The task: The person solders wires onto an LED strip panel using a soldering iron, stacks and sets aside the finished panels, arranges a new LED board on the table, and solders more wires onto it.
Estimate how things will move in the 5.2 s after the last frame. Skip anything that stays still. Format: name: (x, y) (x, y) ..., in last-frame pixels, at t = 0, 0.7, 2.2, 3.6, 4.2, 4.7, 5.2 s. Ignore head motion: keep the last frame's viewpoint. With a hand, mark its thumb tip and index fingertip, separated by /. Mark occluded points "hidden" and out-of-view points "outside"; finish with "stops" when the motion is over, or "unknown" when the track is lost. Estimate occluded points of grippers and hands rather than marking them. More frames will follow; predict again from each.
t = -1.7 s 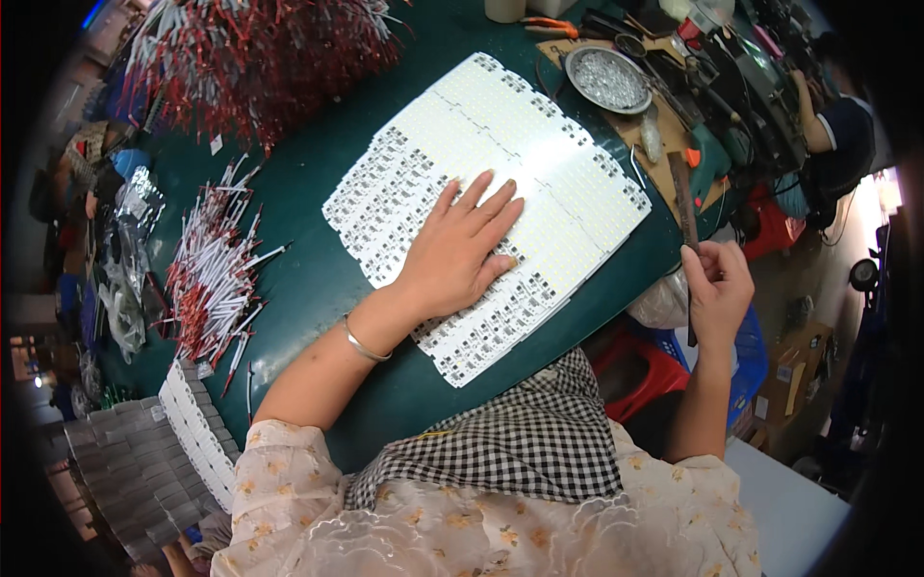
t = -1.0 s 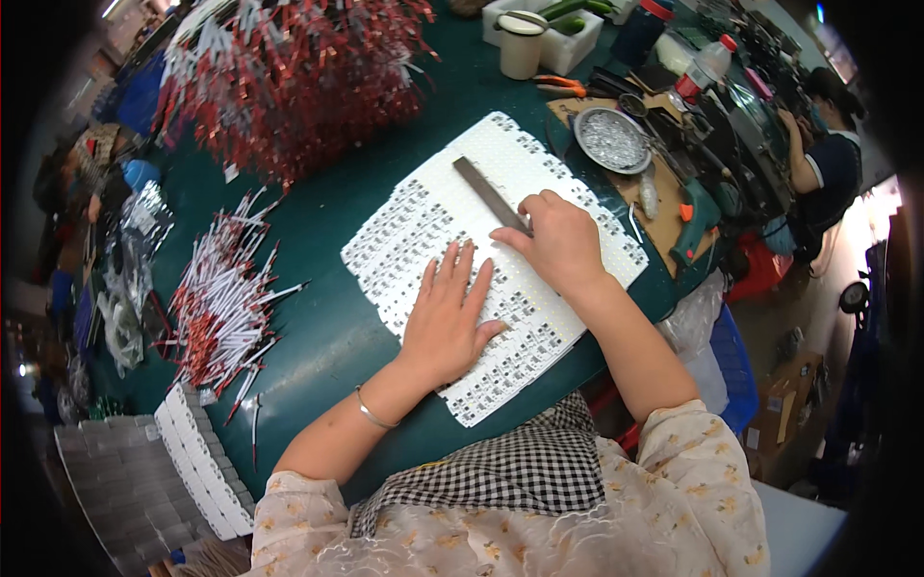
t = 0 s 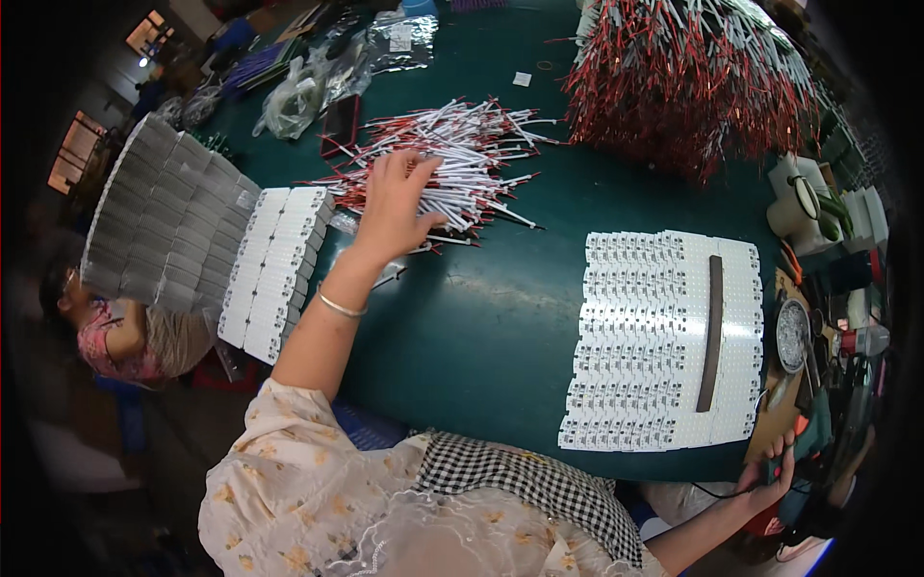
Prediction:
green soldering gun: (808, 430) (875, 380) (765, 310) (771, 370) (800, 341) (699, 296) (686, 298)
handful of red and white wires: hidden (449, 133) (601, 361) (533, 269) (554, 266) (560, 261) (560, 260)
left hand: (440, 210)/(439, 167) (447, 149)/(437, 138) (579, 375)/(611, 353) (560, 278)/(558, 258) (554, 255)/(580, 248) (557, 256)/(581, 250) (566, 253)/(580, 250)
right hand: (788, 452)/(792, 433) (809, 442)/(837, 404) (694, 357)/(723, 326) (717, 429)/(737, 364) (754, 409)/(762, 361) (667, 350)/(678, 329) (643, 358)/(658, 326)

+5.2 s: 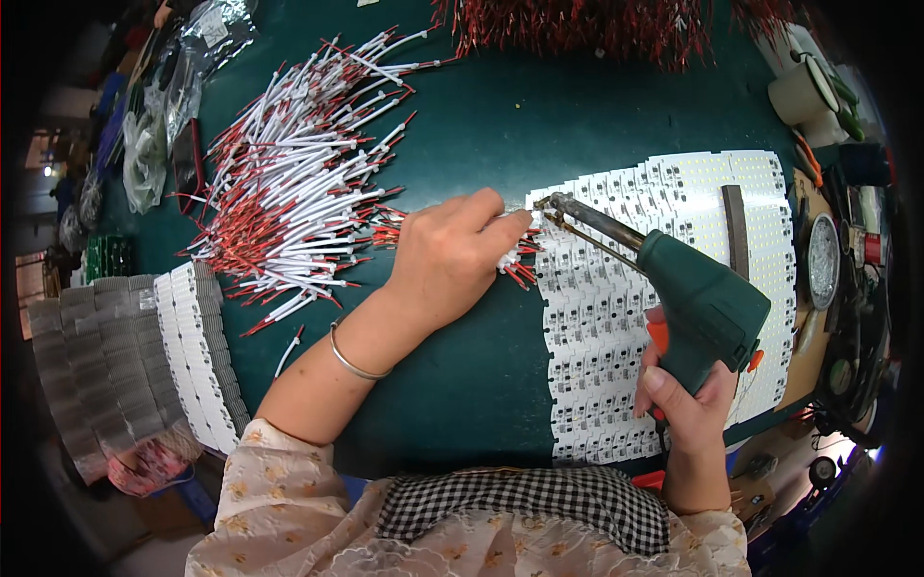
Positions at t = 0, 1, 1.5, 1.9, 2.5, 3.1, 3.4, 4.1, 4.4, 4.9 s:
green soldering gun: (700, 296) (737, 296) (711, 320) (695, 321) (748, 317) (764, 301) (750, 298) (708, 295) (704, 298) (757, 310)
handful of red and white wires: (491, 245) (492, 246) (479, 243) (480, 252) (480, 253) (497, 227) (500, 236) stops
left hand: (498, 231)/(517, 221) (485, 235)/(517, 217) (494, 231)/(520, 219) (492, 233)/(518, 222) (490, 237)/(516, 223) (503, 201)/(522, 192) (495, 219)/(532, 205) (508, 223)/(533, 216) unknown
right hand: (640, 374)/(658, 309) (680, 369)/(689, 305) (649, 397)/(667, 331) (639, 394)/(653, 346) (678, 394)/(699, 329) (704, 376)/(720, 307) (696, 376)/(710, 311) (653, 372)/(672, 314) (645, 379)/(659, 330) (693, 379)/(709, 315)

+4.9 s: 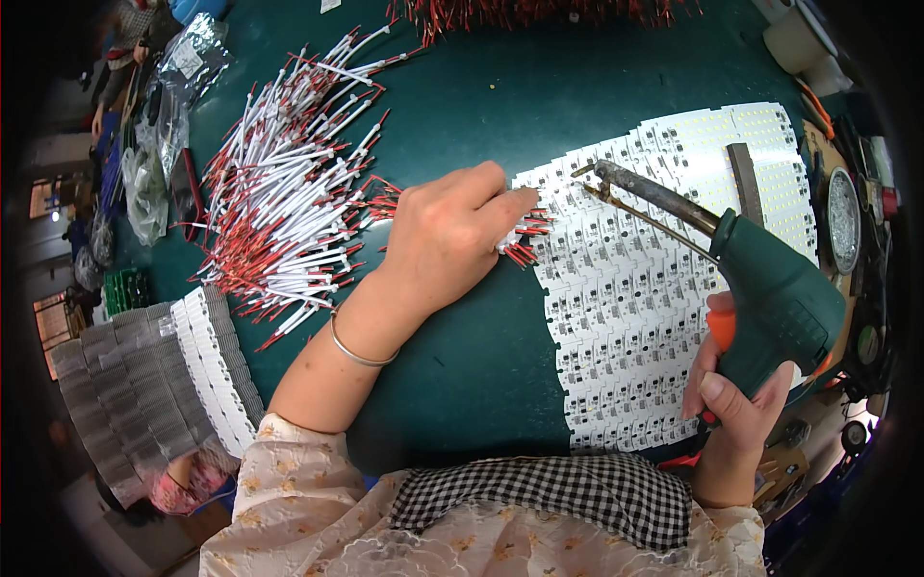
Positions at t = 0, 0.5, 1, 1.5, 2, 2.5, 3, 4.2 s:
green soldering gun: (777, 284) (741, 305) (717, 306) (757, 301) (834, 284) (779, 278) (755, 276) (784, 289)
handful of red and white wires: (494, 232) (482, 234) (488, 236) (488, 241) (478, 225) (511, 220) (516, 232) (517, 232)
left hand: (497, 209)/(524, 199) (498, 217)/(527, 204) (501, 219)/(523, 206) (503, 222)/(522, 208) (480, 208)/(525, 171) (502, 202)/(538, 193) stops
right hand: (708, 368)/(726, 291) (670, 395)/(689, 319) (656, 392)/(675, 337) (687, 376)/(708, 312) (760, 377)/(775, 289) (719, 361)/(734, 288) (692, 372)/(710, 289) (716, 368)/(735, 298)

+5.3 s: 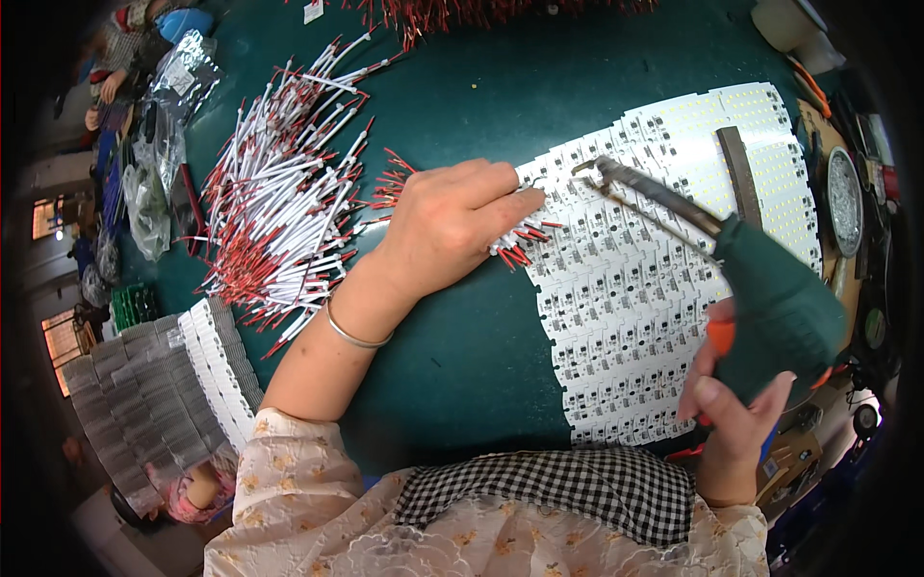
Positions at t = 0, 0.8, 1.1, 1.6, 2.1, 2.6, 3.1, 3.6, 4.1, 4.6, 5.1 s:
green soldering gun: (777, 291) (805, 269) (789, 267) (767, 261) (740, 262) (791, 271) (757, 288) (732, 300) (845, 272) (799, 253) (805, 255)
handful of red and white wires: (494, 235) (500, 208) (502, 212) (507, 222) (509, 221) (509, 222) (497, 220) (506, 226) (506, 229) (516, 205) (503, 189)
left hand: (507, 215)/(531, 196) (494, 191)/(536, 160) (493, 192)/(545, 163) (508, 198)/(536, 180) (508, 201)/(541, 175) (508, 200)/(542, 177) (507, 202)/(545, 184) (521, 204)/(541, 189) (512, 208)/(551, 184) (515, 194)/(556, 141) (508, 183)/(558, 138)
right hand: (703, 370)/(724, 303) (741, 355)/(750, 277) (719, 364)/(739, 277) (707, 349)/(721, 279) (679, 356)/(693, 296) (721, 352)/(739, 280) (690, 377)/(717, 295) (667, 385)/(691, 325) (777, 374)/(785, 284) (748, 339)/(754, 263) (749, 344)/(755, 263)

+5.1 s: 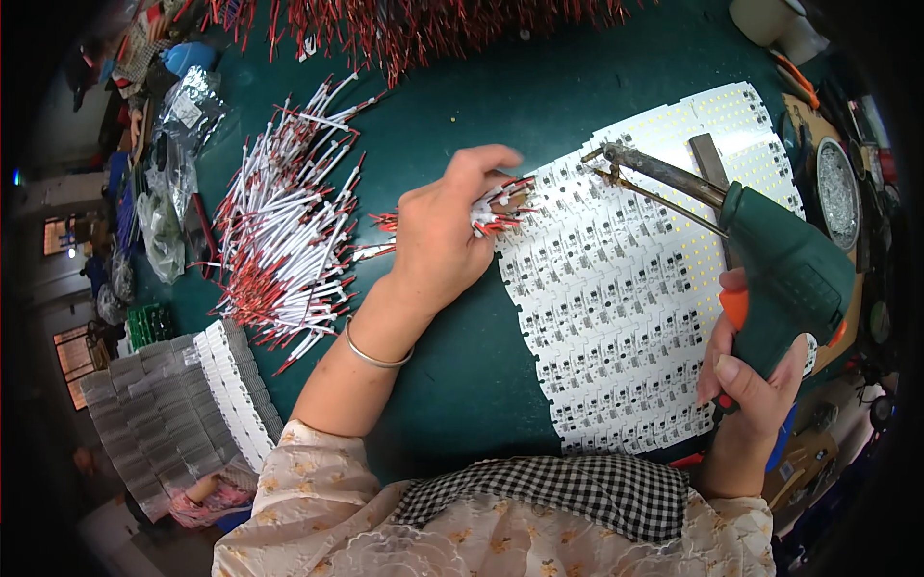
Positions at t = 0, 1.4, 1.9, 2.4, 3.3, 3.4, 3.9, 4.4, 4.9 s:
green soldering gun: (784, 257) (733, 264) (734, 264) (721, 274) (752, 302) (747, 300) (722, 303) (832, 276) (783, 267)
handful of red and white wires: (481, 216) (500, 228) (498, 225) (499, 226) (488, 232) (489, 232) (494, 243) (499, 242) (507, 229)
left hand: (488, 209)/(528, 165) (496, 217)/(535, 193) (487, 219)/(530, 194) (492, 217)/(533, 195) (493, 217)/(538, 201) (502, 217)/(539, 204) (508, 224)/(538, 206) (508, 217)/(540, 197) (515, 204)/(543, 190)
right hand: (724, 352)/(735, 269) (675, 367)/(697, 287) (677, 365)/(696, 291) (666, 363)/(684, 295) (683, 397)/(704, 320) (681, 396)/(705, 318) (662, 396)/(672, 347) (760, 376)/(772, 290) (731, 355)/(744, 280)

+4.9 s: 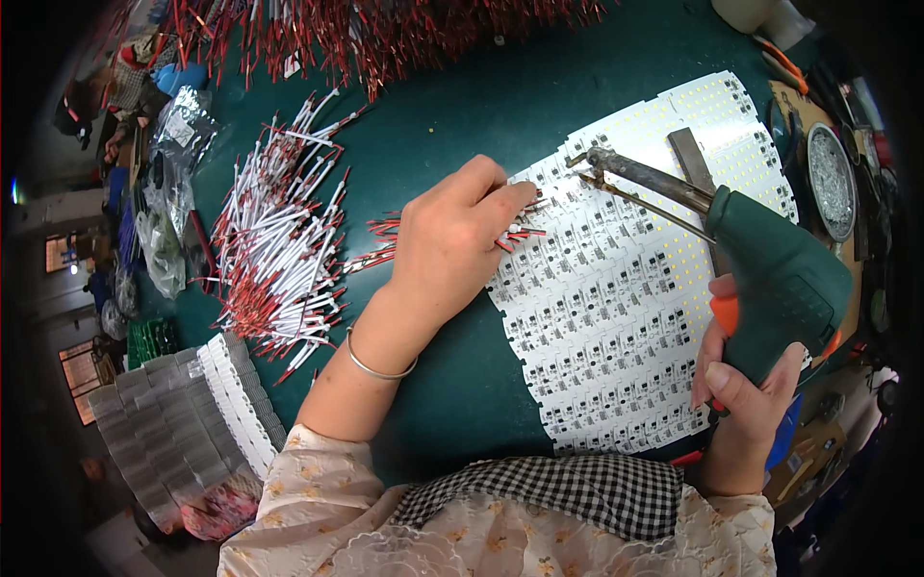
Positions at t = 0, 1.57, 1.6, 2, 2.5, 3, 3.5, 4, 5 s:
green soldering gun: (775, 263) (787, 258) (787, 258) (774, 281) (741, 292) (760, 302) (854, 257) (793, 253) (749, 261)
handful of red and white wires: (491, 235) (495, 240) (495, 240) (487, 231) (491, 239) (499, 251) (454, 218) (503, 222) (511, 239)
left hand: (498, 210)/(524, 194) (505, 216)/(526, 195) (503, 215)/(525, 195) (497, 216)/(531, 196) (510, 221)/(533, 202) (517, 225)/(535, 202) (489, 195)/(510, 164) (506, 205)/(544, 167) (517, 209)/(541, 192)
right hand: (720, 357)/(736, 276) (707, 353)/(726, 275) (717, 350)/(735, 273) (700, 379)/(727, 293) (680, 388)/(694, 321) (692, 378)/(716, 314) (791, 361)/(795, 265) (733, 354)/(743, 258) (698, 353)/(710, 282)

